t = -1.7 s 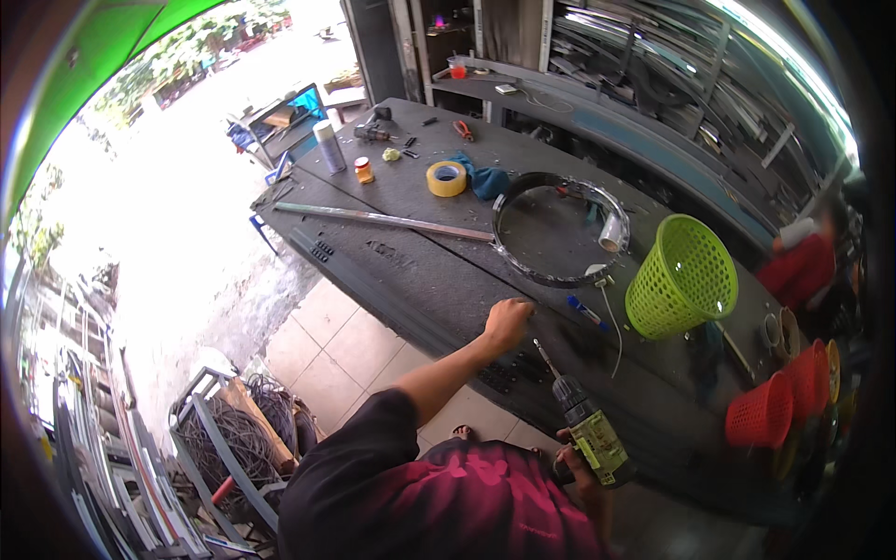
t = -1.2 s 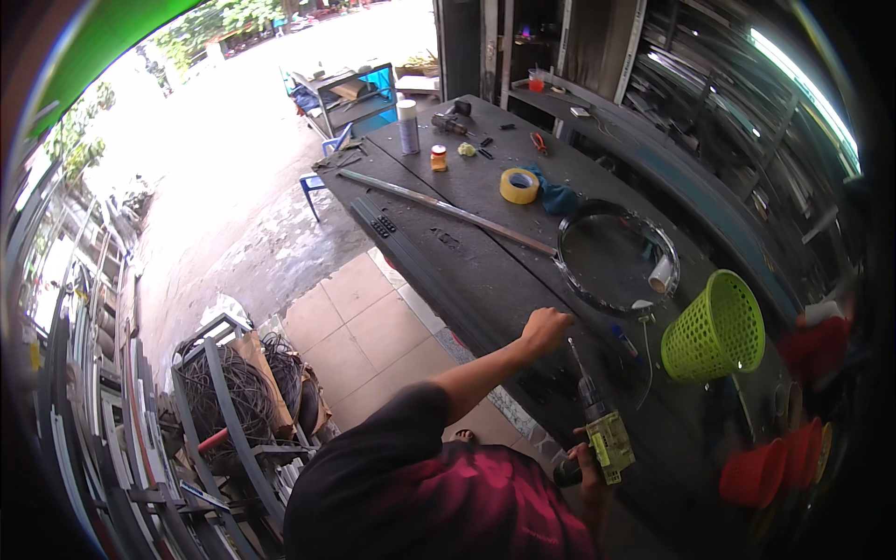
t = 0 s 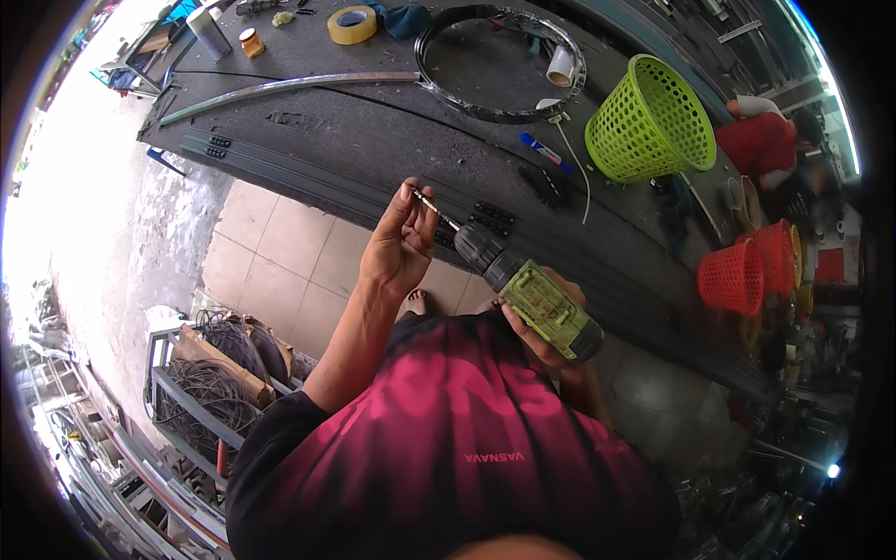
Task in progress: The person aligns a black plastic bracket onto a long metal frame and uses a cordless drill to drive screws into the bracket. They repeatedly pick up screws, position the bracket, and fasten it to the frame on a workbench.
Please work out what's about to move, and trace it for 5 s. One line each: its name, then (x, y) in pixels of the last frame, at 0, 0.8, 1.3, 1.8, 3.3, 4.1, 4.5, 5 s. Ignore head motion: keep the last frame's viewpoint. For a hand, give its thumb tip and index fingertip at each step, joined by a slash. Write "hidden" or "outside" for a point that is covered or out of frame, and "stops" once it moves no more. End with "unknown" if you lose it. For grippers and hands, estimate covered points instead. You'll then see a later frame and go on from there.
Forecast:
green cordless drill: (539, 301) (525, 271) (520, 234) (526, 243) (522, 237) (600, 276) (580, 255) (539, 258)
small black screw: (416, 193) (434, 234) (431, 234) hidden hidden hidden hidden hidden
small black screw: hidden hidden hidden hidden hidden hidden (482, 151) (428, 174)
left hand: (400, 193)/(411, 186) (427, 245)/(449, 245) (428, 250)/(453, 245) (458, 243)/(461, 265) (454, 246)/(459, 267) (448, 163)/(446, 164) (473, 148)/(477, 149) (411, 171)/(425, 168)
right hand: (506, 308)/(507, 293) (502, 299)/(508, 288) (506, 269)/(504, 246) (531, 275)/(528, 228) (540, 264)/(480, 198) (575, 288)/(589, 263) (557, 274)/(553, 254) (517, 275)/(520, 240)

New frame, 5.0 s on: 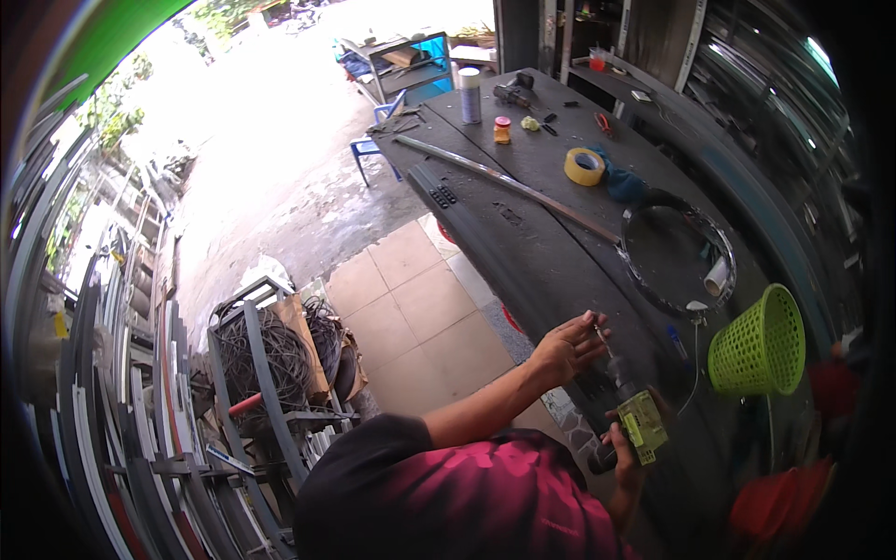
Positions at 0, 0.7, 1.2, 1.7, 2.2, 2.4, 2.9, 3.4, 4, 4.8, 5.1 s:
green cordless drill: (638, 420) (607, 449) (625, 438) (632, 408) (647, 369) (645, 362) (636, 370) (628, 370) (620, 354) (570, 537) outside
small black screw: (595, 321) (586, 348) (588, 361) (590, 354) (591, 351) (590, 351) hidden hidden hidden hidden hidden
left hand: (586, 313)/(594, 315) (584, 342)/(589, 345) (564, 369)/(579, 376) (563, 361)/(584, 372) (561, 357)/(585, 371) (564, 359)/(585, 372) (572, 407)/(589, 377) (573, 409)/(595, 377) (570, 405)/(579, 385) (571, 369)/(580, 333) (668, 467)/(688, 436)
right hand: (617, 426)/(633, 401) (588, 444)/(626, 413) (604, 444)/(631, 405) (611, 420)/(632, 383) (625, 390)/(632, 362) (627, 385)/(631, 365) (631, 397)/(622, 356) (619, 389)/(617, 347) (633, 374)/(604, 332) (555, 547)/(576, 535) outside

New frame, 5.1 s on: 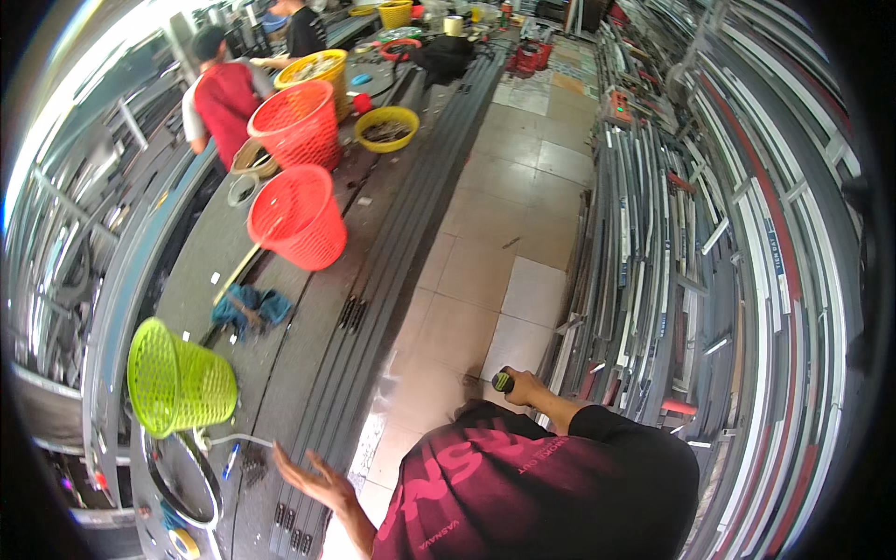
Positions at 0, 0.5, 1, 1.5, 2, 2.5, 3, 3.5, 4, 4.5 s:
green cordless drill: (503, 381) (522, 328) (554, 239) (570, 181) (576, 125) (572, 114) (552, 88) (549, 64) (522, 30) (509, 35)
looped black cable: hidden hidden hidden (505, 49) (505, 49) (505, 55) (473, 35) (470, 44) stops
left hand: (309, 452)/(276, 441) (669, 278)/(703, 253) (596, 93)/(608, 70) (527, 64)/(529, 57) (495, 57)/(494, 49) (494, 61)/(487, 46) (462, 41)/(456, 42) (474, 53)/(454, 46) (489, 45)/(484, 37) (505, 58)/(498, 54)
right hand: (507, 396)/(502, 375) (512, 356)/(512, 331) (546, 289)/(560, 276) (561, 202)/(571, 201) (568, 142)/(575, 141) (569, 135)/(570, 136) (553, 106)/(548, 106) (549, 81)/(549, 75) (528, 43)/(515, 27) (518, 41)/(504, 32)

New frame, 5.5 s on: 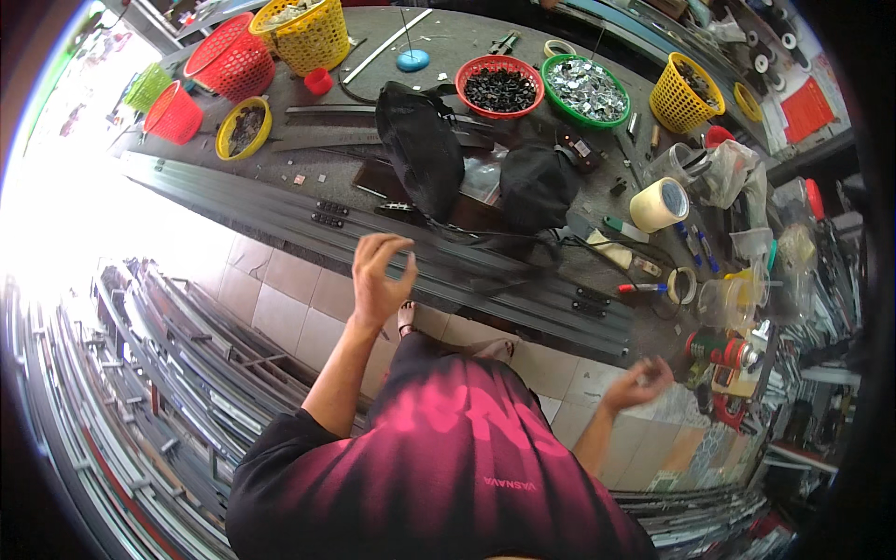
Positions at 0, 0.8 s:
left hand: (411, 258)/(409, 244) (392, 226)/(392, 210)
right hand: (646, 361)/(654, 360) (439, 224)/(436, 208)

